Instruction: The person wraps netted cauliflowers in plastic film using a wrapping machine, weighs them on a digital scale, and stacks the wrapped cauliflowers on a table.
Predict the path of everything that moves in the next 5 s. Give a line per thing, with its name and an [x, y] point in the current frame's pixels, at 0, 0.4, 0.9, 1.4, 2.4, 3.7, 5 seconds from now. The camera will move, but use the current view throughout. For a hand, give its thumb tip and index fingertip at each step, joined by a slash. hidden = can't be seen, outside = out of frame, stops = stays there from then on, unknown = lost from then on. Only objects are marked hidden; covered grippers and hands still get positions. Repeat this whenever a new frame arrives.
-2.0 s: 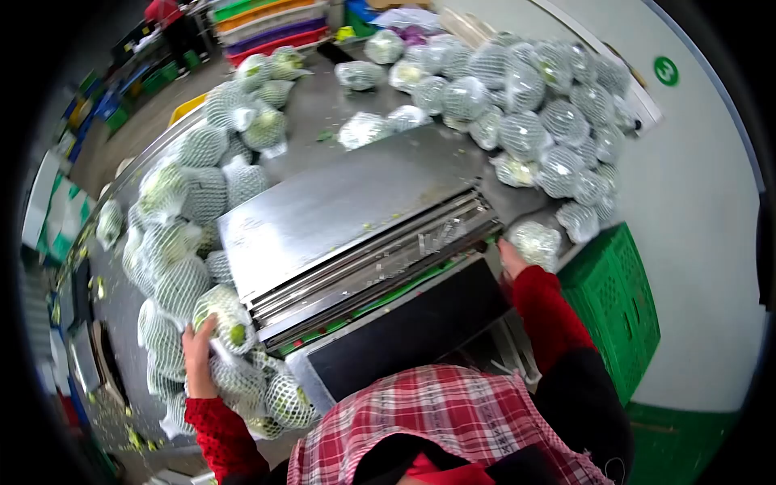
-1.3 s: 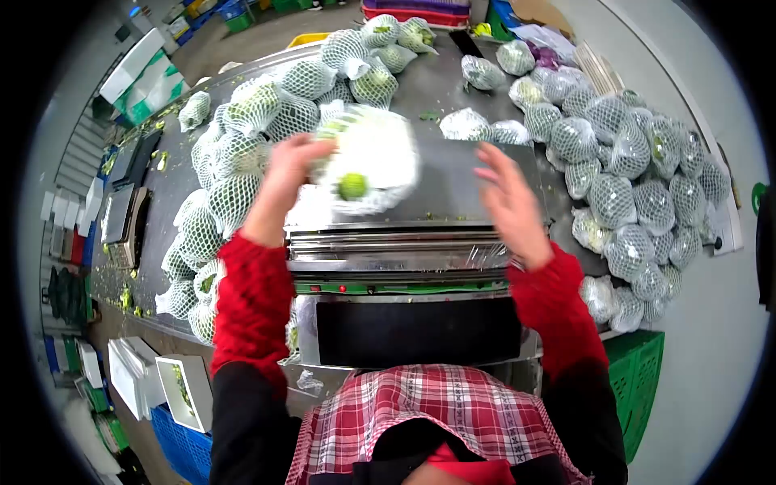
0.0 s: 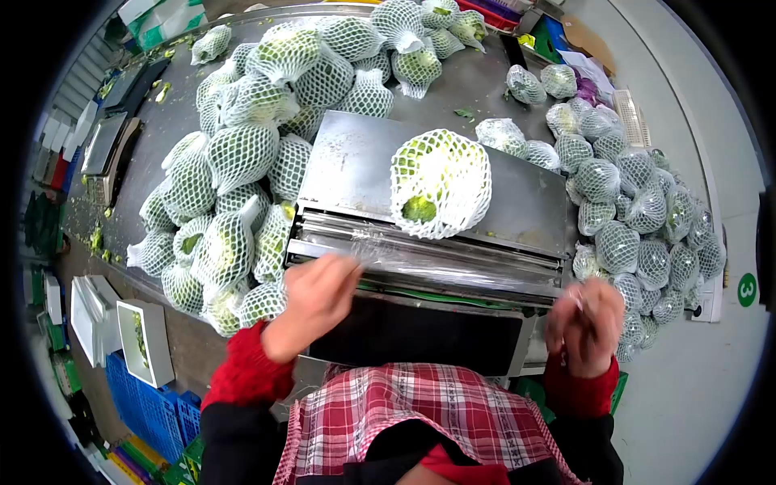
netted cauliflower: [440, 183] [451, 176] [461, 240] [420, 337] [399, 371] [591, 279] [605, 303]
netted cauliflower: [226, 249] [226, 249] [226, 249] [226, 249] [226, 249] [224, 229] [512, 199]
clear plastic film: [455, 269] [443, 208] [439, 245] [473, 318] [431, 234] [431, 234] [442, 289]
left hand: [356, 271]/[356, 267] [383, 151]/[389, 135] [408, 236]/[447, 198] [356, 352]/[372, 346] [373, 381]/[368, 375] [244, 245]/[212, 233] [328, 277]/[334, 321]
right hand: [593, 300]/[579, 318] [506, 165]/[499, 155] [500, 263]/[507, 216] [504, 369]/[488, 359] [406, 376]/[407, 377] [586, 264]/[604, 257] [616, 304]/[597, 320]

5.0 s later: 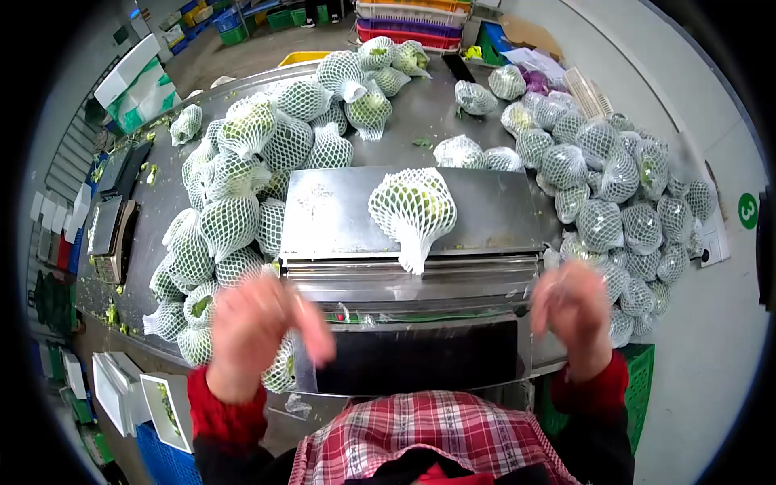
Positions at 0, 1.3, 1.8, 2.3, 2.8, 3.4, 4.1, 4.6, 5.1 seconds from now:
netted cauliflower: [412, 209] [413, 388] [420, 430] [519, 381] [555, 332] hidden hidden hidden [558, 330]
netted cauliflower: [279, 364] [279, 364] [279, 364] [279, 364] [276, 361] [350, 235] [410, 204] [413, 213] [422, 342]
clear plastic film: [427, 309] [473, 355] [422, 256] [422, 256] [422, 256] [420, 270] [419, 287] [413, 254] [491, 310]
left hand: [276, 298]/[287, 332] [315, 392]/[330, 409] [438, 402]/[433, 392] [494, 407]/[484, 377] [290, 379]/[261, 358] [309, 229]/[304, 197] [337, 287]/[329, 299] [367, 215]/[390, 201] [386, 372]/[391, 333]
right hand: [573, 275]/[558, 296] [507, 365]/[499, 369] [408, 406]/[400, 397] [564, 373]/[541, 357] [580, 304]/[593, 292] [369, 259]/[380, 181] [504, 282]/[510, 289] [463, 194]/[457, 171] [461, 365]/[457, 331]

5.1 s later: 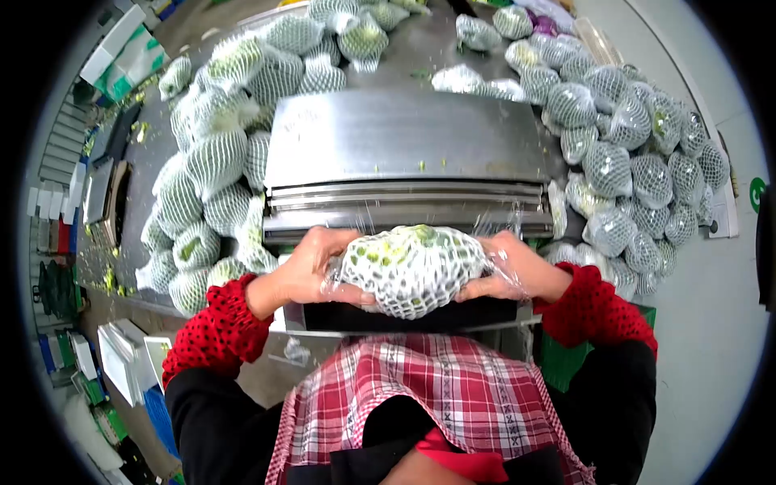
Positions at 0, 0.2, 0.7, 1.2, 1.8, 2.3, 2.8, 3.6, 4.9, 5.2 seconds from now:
netted cauliflower: [412, 269] [407, 278] [391, 344] [419, 385] [590, 216] stops
netted cauliflower: [227, 276] [227, 276] [227, 276] [227, 276] [237, 290] [239, 292] [260, 289] [418, 124] [420, 180] [407, 282]
clear plastic film: [491, 249] [483, 255] [444, 341] [419, 193] [419, 193] [419, 193] [419, 193] [419, 193] [413, 218] [478, 257]
left hand: [369, 301]/[377, 258] [335, 289]/[368, 289] [345, 350]/[342, 362] [405, 406]/[435, 361] [221, 282]/[196, 288] [236, 299]/[219, 300] [243, 297]/[243, 290] [375, 143]/[342, 111] [370, 204]/[383, 153] [326, 288]/[353, 287]
right hand: [455, 297]/[451, 259] [482, 293]/[461, 302] [464, 342]/[463, 352] [438, 346]/[420, 339] [609, 227]/[613, 231] [454, 244]/[455, 217] [370, 314]/[363, 296] [467, 161]/[487, 116] [471, 195]/[466, 147] [490, 289]/[471, 283]

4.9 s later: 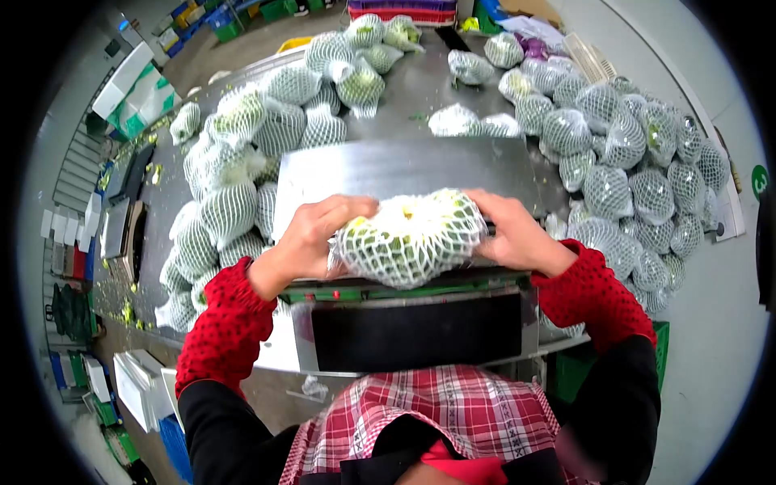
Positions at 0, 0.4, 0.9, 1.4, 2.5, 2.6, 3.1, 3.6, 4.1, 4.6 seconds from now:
netted cauliflower: [410, 238] [407, 329] [413, 392] [439, 469] [542, 305] [586, 225] [555, 134] [549, 153] [539, 184] [539, 184]
netted cauliflower: [206, 289] [206, 289] [206, 289] [206, 289] [206, 289] [206, 289] [214, 290] [183, 279] [355, 189] [355, 189]
clear plastic film: [418, 261] [484, 295] [468, 384] [412, 251] [412, 251] [412, 251] [412, 251] [412, 251] [412, 251] [400, 291]
left hand: [367, 262]/[374, 215] [334, 334]/[360, 333] [368, 389]/[368, 397] [466, 465]/[461, 409] [513, 344]/[493, 318] [479, 331]/[457, 304] [227, 303]/[200, 281] [209, 303]/[193, 291] [363, 241]/[344, 222] [262, 295]/[263, 322]
right hand: [460, 246]/[453, 201] [486, 332]/[469, 326] [475, 375]/[472, 380] [461, 419]/[466, 401] [580, 293]/[566, 281] [617, 213]/[597, 207] [549, 138]/[561, 128] [474, 229]/[475, 204] [476, 189]/[480, 178] [549, 276]/[552, 296]

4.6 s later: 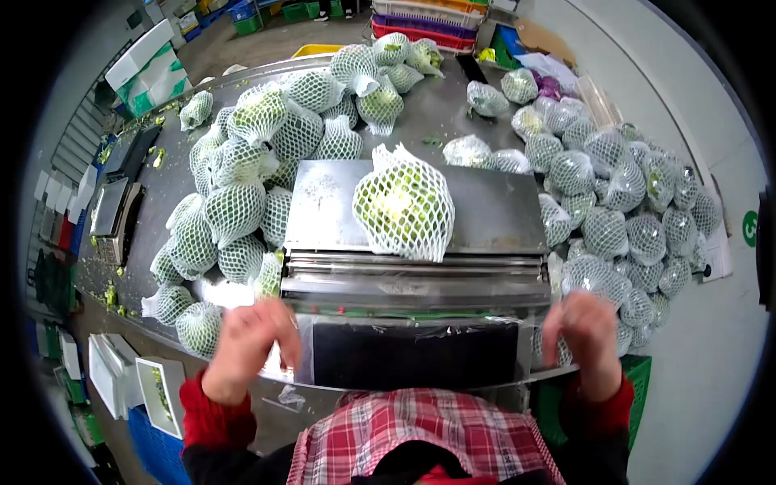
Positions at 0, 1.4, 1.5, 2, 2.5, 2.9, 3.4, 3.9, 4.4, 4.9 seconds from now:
netted cauliflower: [404, 207] [416, 364] [410, 370] [433, 390] [501, 345] [566, 290] [569, 243] stops
netted cauliflower: [269, 276] [269, 276] [269, 276] [269, 276] [269, 276] [269, 276] [267, 305] [420, 208] [411, 210] [410, 203]
clear plastic film: [418, 313] [486, 333] [482, 337] [457, 317] [430, 297] [409, 280] [409, 280] [409, 280] [424, 295] [414, 236]
left hand: [287, 306]/[284, 334] [356, 356]/[366, 366] [343, 355]/[351, 372] [413, 403]/[412, 390] [384, 462]/[391, 436] [331, 354]/[299, 327] [249, 313]/[255, 305] [421, 209]/[388, 177] [346, 292]/[344, 305] [378, 177]/[381, 162]
right hand: [564, 308]/[564, 326] [507, 352]/[492, 350] [510, 342]/[498, 344] [428, 375]/[426, 377] [420, 343]/[413, 337] [609, 289]/[589, 268] [585, 228]/[605, 209] [444, 196]/[439, 171] [510, 288]/[520, 311] [473, 192]/[468, 185]

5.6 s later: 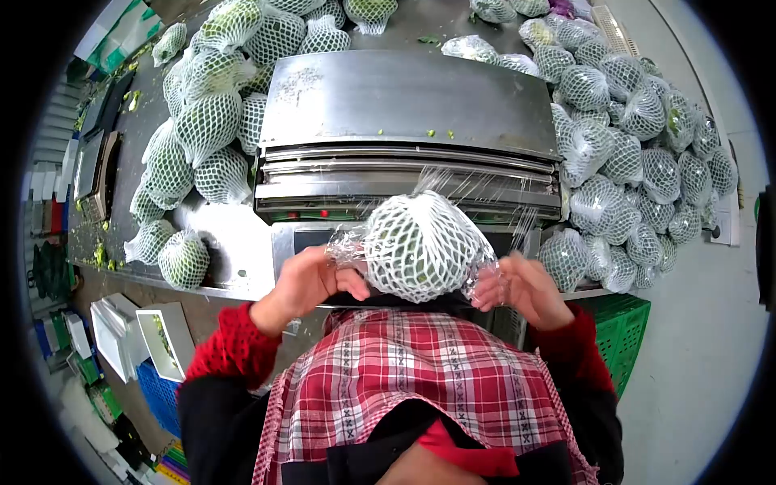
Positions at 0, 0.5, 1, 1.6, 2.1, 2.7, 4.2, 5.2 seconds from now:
netted cauliflower: [420, 246] [391, 317] [435, 389] [575, 100] [537, 47] [558, 75] [558, 75] hidden
netted cauliflower: [207, 124] [207, 124] [207, 124] [207, 124] [222, 130] [402, 94] [431, 115] [398, 317]
clear plastic film: [485, 236] [462, 315] [406, 172] [406, 172] [406, 172] [406, 172] [421, 154] [425, 177]
left hand: [330, 244]/[367, 254] [321, 322]/[314, 327] [421, 369]/[413, 341] [316, 170]/[260, 123] [228, 154]/[192, 144] [352, 113]/[379, 64] [375, 108]/[398, 58] [380, 316]/[383, 309]
right hand: [509, 255]/[481, 271] [486, 308]/[482, 318] [417, 316]/[413, 306] [610, 121]/[611, 106] [545, 53]/[561, 37] [432, 75]/[438, 54] [485, 130]/[473, 81] [421, 316]/[422, 315]

